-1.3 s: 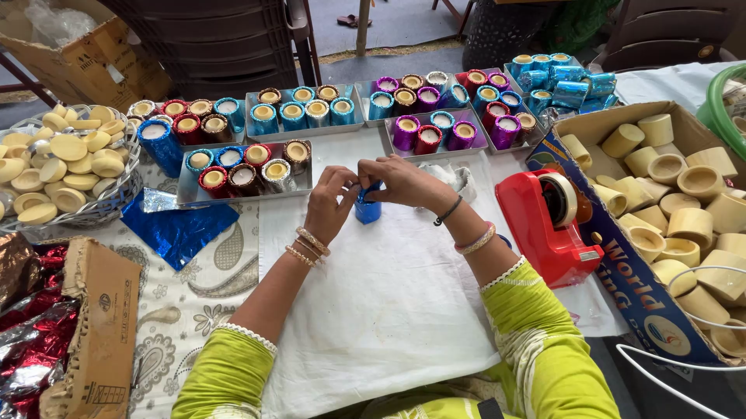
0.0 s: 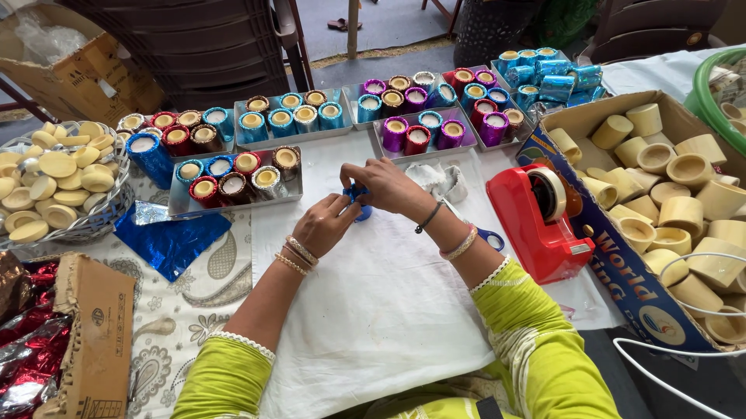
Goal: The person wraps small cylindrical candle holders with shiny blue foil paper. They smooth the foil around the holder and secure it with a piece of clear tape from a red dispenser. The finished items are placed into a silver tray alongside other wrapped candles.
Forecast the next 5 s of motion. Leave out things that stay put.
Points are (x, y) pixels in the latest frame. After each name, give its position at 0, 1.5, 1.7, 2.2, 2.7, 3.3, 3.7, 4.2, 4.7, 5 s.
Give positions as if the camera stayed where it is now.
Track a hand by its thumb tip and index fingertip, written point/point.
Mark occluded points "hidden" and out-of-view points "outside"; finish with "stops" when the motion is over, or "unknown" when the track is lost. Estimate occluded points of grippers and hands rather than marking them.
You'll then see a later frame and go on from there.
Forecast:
left hand: (355, 214)/(356, 204) (350, 213)/(353, 206) (352, 215)/(353, 207) (352, 214)/(354, 206) (354, 214)/(355, 205) (346, 210)/(356, 203) (346, 211)/(357, 204) (347, 211)/(357, 205) (345, 209)/(357, 205) (338, 206)/(358, 204)
right hand: (355, 202)/(348, 184) (366, 217)/(359, 205) (371, 209)/(367, 200) (367, 210)/(358, 198) (356, 195)/(355, 184) (361, 198)/(367, 196) (360, 181)/(359, 183) (361, 189)/(362, 185) (362, 193)/(363, 185) (360, 198)/(362, 188)

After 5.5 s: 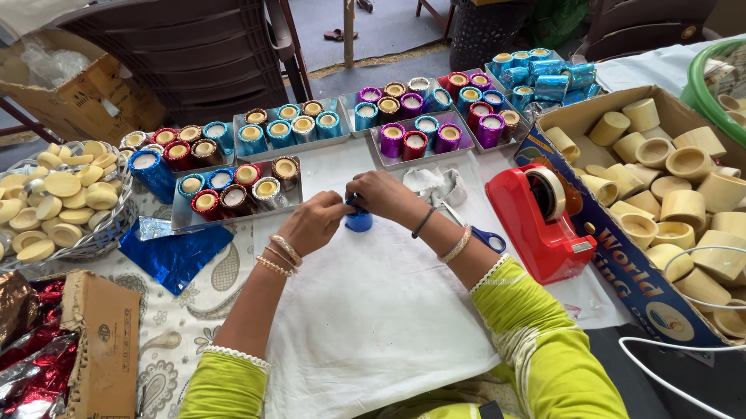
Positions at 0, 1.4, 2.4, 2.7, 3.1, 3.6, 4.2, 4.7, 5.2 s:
left hand: (340, 216)/(351, 211) (333, 194)/(330, 195) (338, 201)/(339, 200) (341, 210)/(339, 206) (346, 224)/(340, 203) (341, 222)/(342, 209) (345, 226)/(345, 205) stops
right hand: (353, 199)/(355, 197) (352, 197)/(356, 196) (349, 201)/(351, 198) (349, 201)/(350, 196) (353, 196)/(351, 191) (348, 199)/(351, 195) (367, 220)/(358, 211) stops

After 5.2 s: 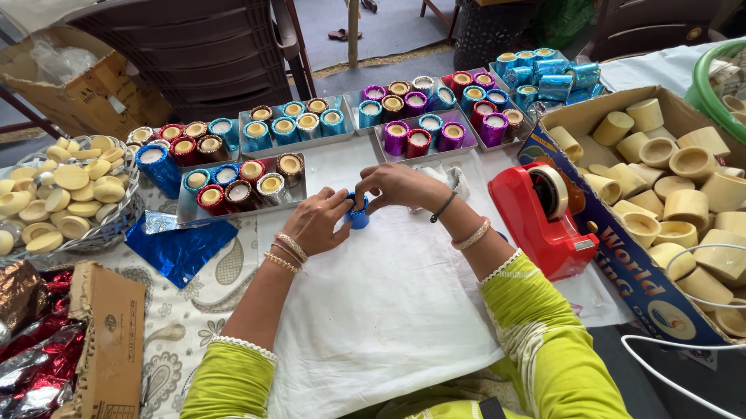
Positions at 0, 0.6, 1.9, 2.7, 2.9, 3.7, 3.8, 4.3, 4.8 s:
blue foil-wrapped candle holder: (358, 213) (356, 211) (347, 204) (346, 202) (346, 205) (342, 207) stops
left hand: (347, 225)/(350, 203) (349, 224)/(349, 203) (357, 214)/(348, 199) (357, 213)/(344, 203) (349, 212)/(342, 206) (350, 212)/(340, 198) (349, 211)/(339, 198) (344, 217)/(338, 200) (336, 212)/(337, 191)
right hand: (365, 217)/(362, 207) (361, 183)/(362, 178) (351, 220)/(354, 194) (358, 198)/(351, 186) (356, 196)/(347, 187) (354, 197)/(352, 191) (351, 191)/(351, 186) (351, 203)/(342, 189) (346, 210)/(346, 196)

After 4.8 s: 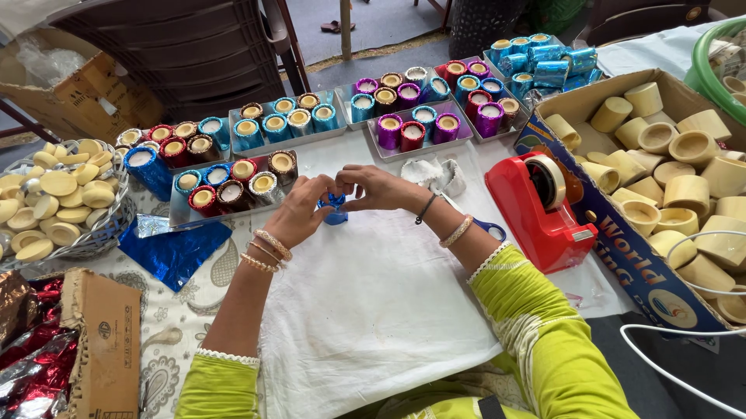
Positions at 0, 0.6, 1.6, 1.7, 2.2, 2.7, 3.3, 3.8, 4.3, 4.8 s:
left hand: (331, 211)/(331, 191) (333, 210)/(331, 191) (339, 206)/(334, 170) (336, 204)/(332, 167) (347, 202)/(334, 163) (335, 199)/(328, 167) (337, 210)/(339, 171) (339, 207)/(338, 172) (337, 204)/(335, 171) (347, 208)/(335, 168)

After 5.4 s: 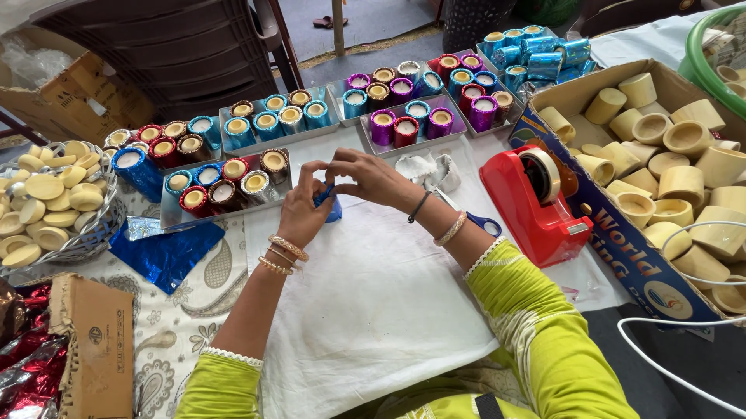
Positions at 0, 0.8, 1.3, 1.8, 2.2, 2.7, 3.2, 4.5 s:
right hand: (331, 193)/(329, 179) (339, 199)/(336, 189) (338, 202)/(336, 192) (336, 197)/(335, 189) (362, 156)/(369, 147) (573, 193)/(583, 199) (565, 214)/(571, 209) (574, 223)/(594, 220)

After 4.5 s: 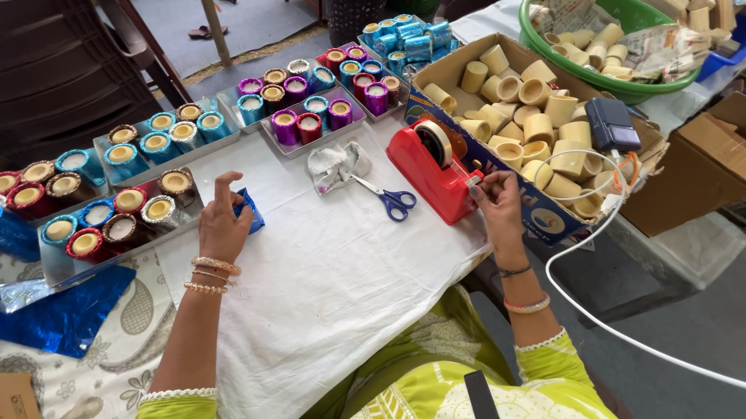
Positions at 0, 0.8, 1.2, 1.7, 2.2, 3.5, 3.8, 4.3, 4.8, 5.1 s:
piece of clear tape: (473, 183) (273, 210) (258, 204) (254, 210) (255, 209) (280, 194) (263, 199) (258, 205) hidden hidden
left hand: (248, 208)/(237, 176) (241, 204)/(221, 172) (241, 203)/(221, 173) (243, 202)/(224, 173) (243, 202)/(225, 173) (244, 206)/(240, 177) (229, 208)/(226, 186) (245, 213)/(237, 190) (242, 207)/(241, 195) (246, 208)/(245, 197)
right hand: (472, 187)/(486, 181) (283, 205)/(280, 206) (264, 202)/(259, 201) (261, 203)/(257, 200) (259, 206)/(257, 199) (281, 199)/(276, 187) (268, 203)/(264, 196) (266, 206)/(262, 201) (266, 220)/(251, 212) (268, 218)/(253, 211)

